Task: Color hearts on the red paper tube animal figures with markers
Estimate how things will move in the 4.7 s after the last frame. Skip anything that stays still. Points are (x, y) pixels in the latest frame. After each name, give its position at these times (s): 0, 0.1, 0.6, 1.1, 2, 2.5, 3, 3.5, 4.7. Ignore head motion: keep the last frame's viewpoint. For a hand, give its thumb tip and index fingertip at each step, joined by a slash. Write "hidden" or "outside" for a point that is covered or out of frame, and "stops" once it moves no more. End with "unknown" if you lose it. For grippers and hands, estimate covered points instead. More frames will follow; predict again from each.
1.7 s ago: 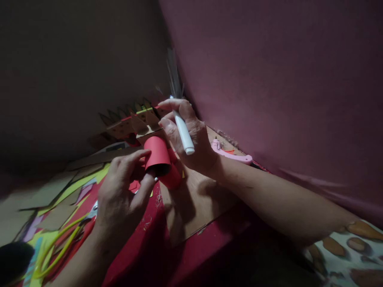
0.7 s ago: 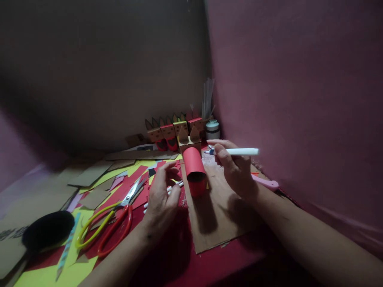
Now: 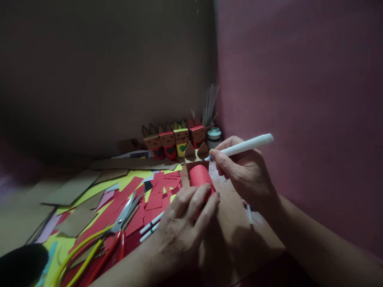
white marker with blue tip: (239, 148) (242, 151) (227, 155) (229, 163) (224, 166) (222, 170) (230, 170) (236, 162) (235, 161)
left hand: (204, 217)/(217, 197) (205, 220)/(217, 198) (204, 221)/(218, 201) (205, 223)/(219, 201) (209, 221)/(220, 201) (212, 224)/(221, 200) (208, 224)/(220, 201) (205, 218)/(217, 196) (202, 216)/(216, 197)
right hand: (210, 150)/(216, 161) (212, 151)/(218, 162) (201, 158)/(208, 167) (203, 164)/(210, 175) (199, 166)/(202, 172) (197, 172)/(201, 178) (203, 172)/(212, 185) (211, 161)/(216, 169) (210, 160)/(216, 169)

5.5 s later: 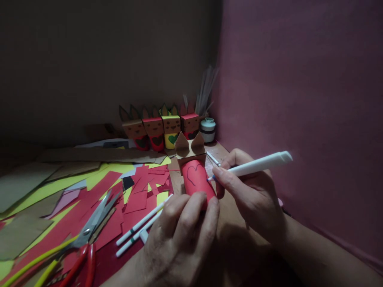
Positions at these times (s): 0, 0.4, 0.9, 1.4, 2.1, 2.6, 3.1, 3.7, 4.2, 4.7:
white marker with blue tip: (251, 167) (264, 164) (244, 157) (246, 161) (251, 166) (251, 173) (244, 175) (250, 176) (259, 171) (256, 169)
right hand: (215, 166)/(223, 182) (223, 160)/(230, 175) (215, 155)/(221, 168) (216, 160)/(223, 174) (216, 166)/(223, 179) (215, 173)/(218, 182) (207, 176)/(214, 183) (208, 175)/(220, 186) (220, 168)/(227, 181) (218, 166)/(225, 180)

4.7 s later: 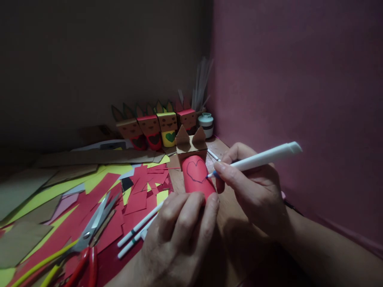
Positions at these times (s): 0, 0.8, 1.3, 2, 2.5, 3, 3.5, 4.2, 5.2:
white marker with blue tip: (256, 161) (253, 157) (255, 166) (253, 166) (255, 170) (247, 171) (239, 170) (233, 163) (231, 164)
left hand: (199, 223)/(212, 198) (197, 229)/(211, 201) (202, 226)/(212, 197) (201, 226)/(213, 198) (201, 227)/(213, 197) (199, 227)/(211, 197) (200, 227)/(213, 200) (201, 228)/(213, 201) (205, 229)/(216, 199)
right hand: (216, 161)/(224, 175) (217, 158)/(226, 173) (212, 167)/(222, 180) (212, 167)/(217, 173) (212, 173)/(218, 181) (207, 173)/(212, 180) (203, 169)/(206, 174) (199, 166)/(204, 170) (199, 167)/(201, 171)

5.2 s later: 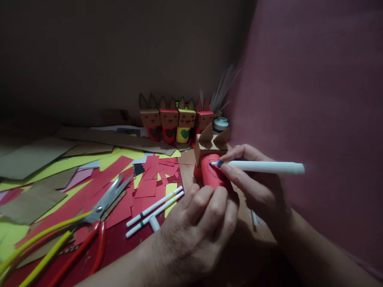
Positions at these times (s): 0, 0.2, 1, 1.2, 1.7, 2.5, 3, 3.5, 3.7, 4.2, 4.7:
white marker with blue tip: (257, 167) (261, 168) (257, 163) (258, 163) (271, 165) (256, 161) (265, 166) (258, 163) (259, 164) (257, 161) (259, 165)
right hand: (223, 164)/(224, 168) (224, 166)/(226, 172) (222, 163)/(224, 168) (222, 165)/(223, 168) (231, 169)/(232, 174) (222, 162)/(224, 166) (227, 167)/(228, 172) (222, 163)/(223, 167) (223, 165)/(225, 168) (221, 162)/(222, 165) (225, 166)/(225, 171)

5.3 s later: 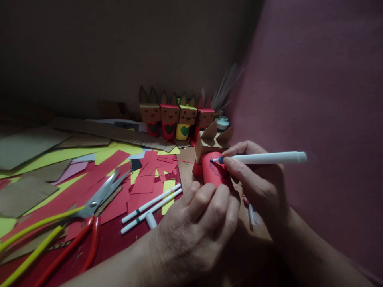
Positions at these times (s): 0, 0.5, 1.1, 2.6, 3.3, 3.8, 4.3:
white marker with blue tip: (260, 159) (263, 163) (261, 162) (267, 163) (261, 164) (273, 163) (266, 162)
right hand: (223, 157)/(225, 161) (223, 160)/(226, 164) (225, 160)/(226, 163) (229, 157)/(232, 160) (226, 157)/(226, 159) (233, 157)/(239, 160) (229, 156)/(231, 159)

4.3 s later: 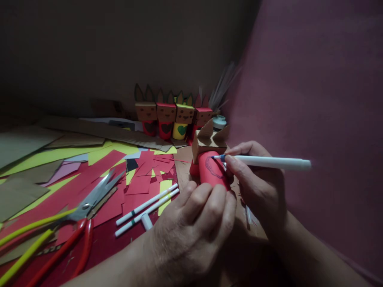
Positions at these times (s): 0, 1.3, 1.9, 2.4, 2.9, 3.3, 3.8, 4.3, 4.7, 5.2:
white marker with blue tip: (263, 162) (268, 163) (268, 164) (261, 163) (262, 165) (261, 165) (263, 164) (287, 175) (253, 190) (257, 193)
red paper tube animal with cardboard head: (210, 161) (210, 161) (210, 161) (210, 161) (209, 161) (209, 161) (211, 160) (218, 158) (215, 158) (207, 163)
left hand: (220, 223)/(234, 197) (221, 224)/(234, 197) (221, 222)/(235, 196) (219, 223)/(235, 197) (218, 223)/(235, 198) (218, 224)/(233, 200) (219, 222)/(237, 198) (189, 167)/(188, 157) (187, 157)/(190, 131) (207, 169)/(197, 138)
right hand: (225, 155)/(228, 159) (230, 158)/(234, 163) (230, 159)/(233, 164) (224, 158)/(226, 160) (225, 159)/(227, 163) (224, 159)/(227, 162) (228, 157)/(231, 160) (247, 161)/(241, 158) (223, 198)/(232, 168) (228, 193)/(238, 173)

